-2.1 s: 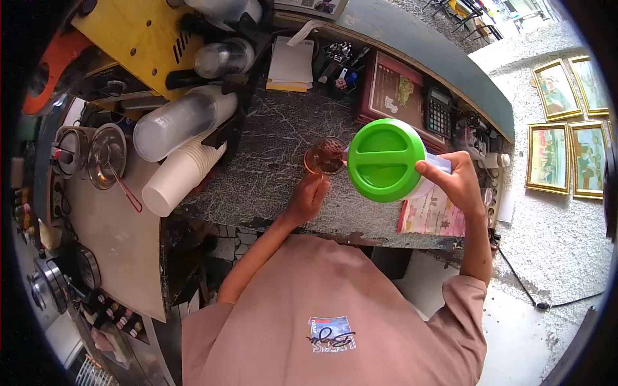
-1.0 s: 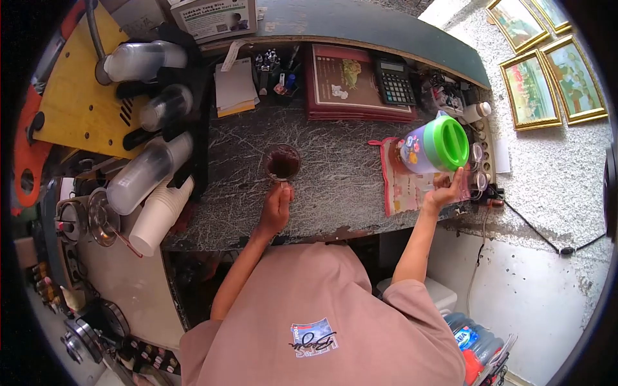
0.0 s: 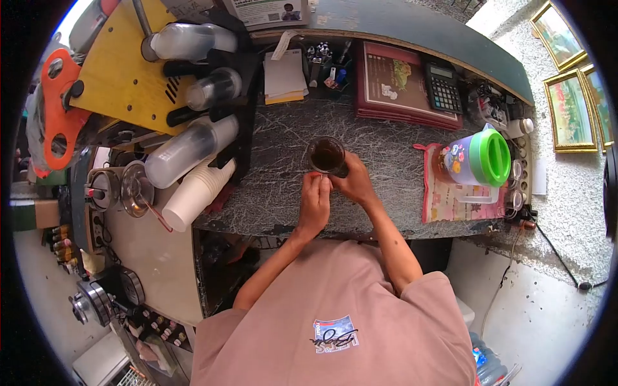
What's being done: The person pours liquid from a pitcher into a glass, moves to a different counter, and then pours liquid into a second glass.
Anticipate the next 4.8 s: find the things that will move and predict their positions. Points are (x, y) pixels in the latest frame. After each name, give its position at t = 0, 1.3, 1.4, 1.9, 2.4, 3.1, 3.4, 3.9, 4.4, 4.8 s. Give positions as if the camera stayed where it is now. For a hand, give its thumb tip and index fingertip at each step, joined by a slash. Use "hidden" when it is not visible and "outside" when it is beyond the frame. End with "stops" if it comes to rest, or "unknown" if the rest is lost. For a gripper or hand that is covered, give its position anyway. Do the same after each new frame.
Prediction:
plastic pitcher with green lid: (473, 160) (473, 160) (473, 160) (473, 160) (473, 160) (473, 160) (473, 160) (473, 160) (471, 159) (435, 167)
clear glass mug: (326, 156) (261, 139) stops
clear glass mug: (513, 200) (513, 200) (513, 200) (513, 200) (515, 201) (397, 218) (332, 191) (329, 170) stops
left hand: (324, 179)/(328, 179) (267, 173)/(257, 163) (273, 183)/(258, 174) (305, 203)/(306, 197) (309, 213)/(310, 207) (370, 244)/(369, 199) (345, 207)/(322, 171) (342, 182)/(316, 152) (334, 191)/(309, 175) (330, 193)/(334, 197)
right hand: (328, 174)/(334, 148) (329, 199)/(329, 180) (371, 206)/(372, 199) (505, 204)/(522, 212) (507, 197)/(524, 195) (421, 228)/(408, 214) (357, 196)/(346, 190) (504, 197)/(507, 197) (502, 177)/(491, 181) (475, 167)/(474, 190)

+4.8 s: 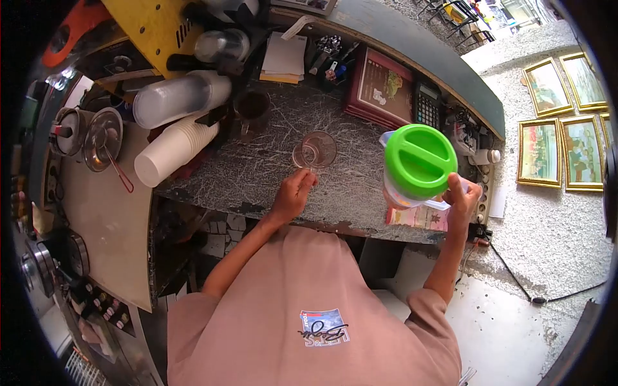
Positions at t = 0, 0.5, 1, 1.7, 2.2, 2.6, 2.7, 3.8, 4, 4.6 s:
plastic pitcher with green lid: (418, 168) (382, 159) (376, 157) (377, 156) (377, 155) stops
right hand: (457, 172)/(451, 192) (398, 160)/(409, 169) (385, 157)/(402, 165) unknown

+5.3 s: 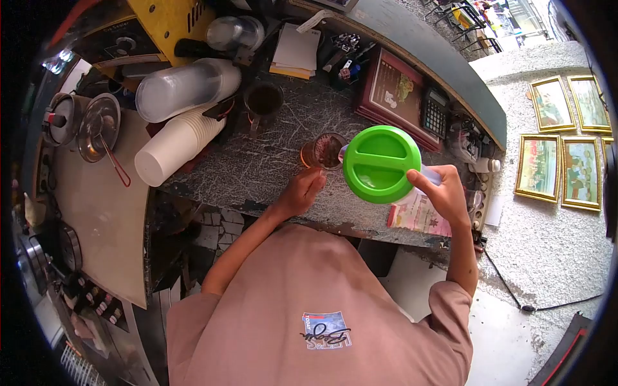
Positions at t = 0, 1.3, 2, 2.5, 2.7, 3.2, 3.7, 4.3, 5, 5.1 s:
plastic pitcher with green lid: (385, 167) (451, 182) stops
clear glass mug: (323, 152) (366, 154) (367, 151) (306, 172) (225, 207) (89, 282) (73, 316) (76, 328) (67, 319) (65, 317)
left hand: (323, 179)/(320, 183) (319, 176)/(318, 186) (323, 175)/(322, 178) (292, 194)/(291, 197) (250, 215)/(247, 214) (156, 269)/(159, 258) (123, 290)/(128, 286) (117, 303)/(122, 301) (103, 297)/(107, 296) (101, 296)/(103, 293)
right hand: (406, 176)/(411, 185) (471, 209)/(461, 202) (321, 169)/(333, 135) (288, 184)/(298, 152) (251, 204)/(258, 170) (159, 255)/(147, 223) (124, 282)/(107, 262) (118, 296)/(103, 280) (106, 290)/(90, 276) (103, 290)/(88, 275)

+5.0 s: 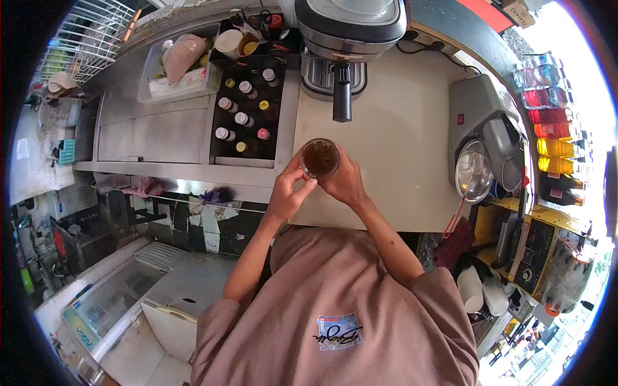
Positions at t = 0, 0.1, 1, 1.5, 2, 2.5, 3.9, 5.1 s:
clear glass mug: hidden hidden hidden hidden hidden hidden (469, 301) (430, 294)
clear glass mug: (321, 159) (321, 154) (321, 134) stops
left hand: (313, 182)/(312, 184) (312, 175)/(313, 174) (308, 150)/(308, 158) (302, 149)/(310, 149) (301, 145)/(299, 152) (287, 151)/(283, 144) (454, 309)/(458, 297) (417, 303)/(417, 293)
right hand: (313, 173)/(327, 142) (312, 167)/(327, 136) (313, 150)/(328, 127) (318, 151)/(329, 125) (317, 152)/(332, 123) (334, 163)/(348, 139) (460, 300)/(473, 298) (418, 291)/(438, 289)

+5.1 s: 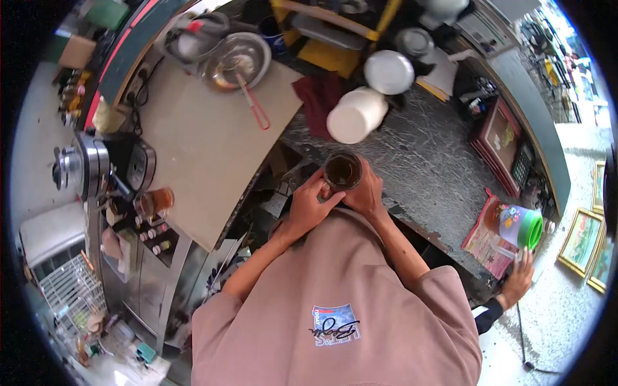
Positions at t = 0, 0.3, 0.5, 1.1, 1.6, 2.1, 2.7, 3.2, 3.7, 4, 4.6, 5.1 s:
clear glass mug: (342, 172) (265, 177) (222, 187) (183, 231) (180, 235) (186, 229) (188, 227) (187, 228) (182, 230) (184, 223) stops
left hand: (340, 194)/(329, 187) (273, 194)/(260, 183) (232, 199)/(224, 198) (196, 235)/(198, 249) (191, 242)/(187, 245) (165, 232)/(166, 230) (165, 210)/(158, 205) (167, 215)/(156, 212) (222, 254)/(225, 258) (230, 232)/(232, 235) (333, 178)/(330, 178) (415, 189)/(410, 185)
right hand: (335, 182)/(352, 156) (268, 184)/(272, 155) (229, 195)/(225, 167) (197, 235)/(179, 215) (193, 239)/(175, 220) (198, 232)/(181, 217) (200, 229)/(181, 215) (200, 231)/(180, 214) (199, 227)/(181, 211) (214, 207)/(203, 187) (395, 183)/(398, 175) (488, 262)/(492, 263)

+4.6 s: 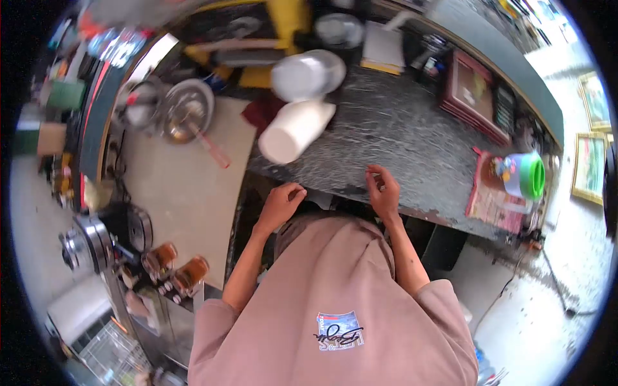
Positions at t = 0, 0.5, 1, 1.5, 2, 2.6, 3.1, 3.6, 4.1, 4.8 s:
plastic pitcher with green lid: (517, 175) (517, 175) (517, 175) (517, 175) (517, 175) (517, 175) (517, 175) (520, 175) (522, 166) (482, 155)
clear glass mug: hidden (537, 190) (530, 190) (516, 225) (458, 197) (418, 143) (413, 136) stops
left hand: (304, 192)/(302, 192) (392, 175)/(386, 173) (393, 177)/(386, 174) (391, 174)/(384, 173) (422, 197)/(435, 173) (406, 154)/(409, 125) (398, 146)/(395, 121) (413, 168)/(411, 158) (411, 163)/(410, 161) (405, 160)/(405, 169)
right hand: (368, 176)/(369, 168) (499, 222)/(504, 221) (518, 192)/(518, 192) (503, 230)/(502, 233) (458, 205)/(442, 201) (421, 151)/(400, 158) (430, 167)/(414, 179) (535, 197)/(535, 196) (536, 183)/(544, 182) (500, 172)/(511, 142)

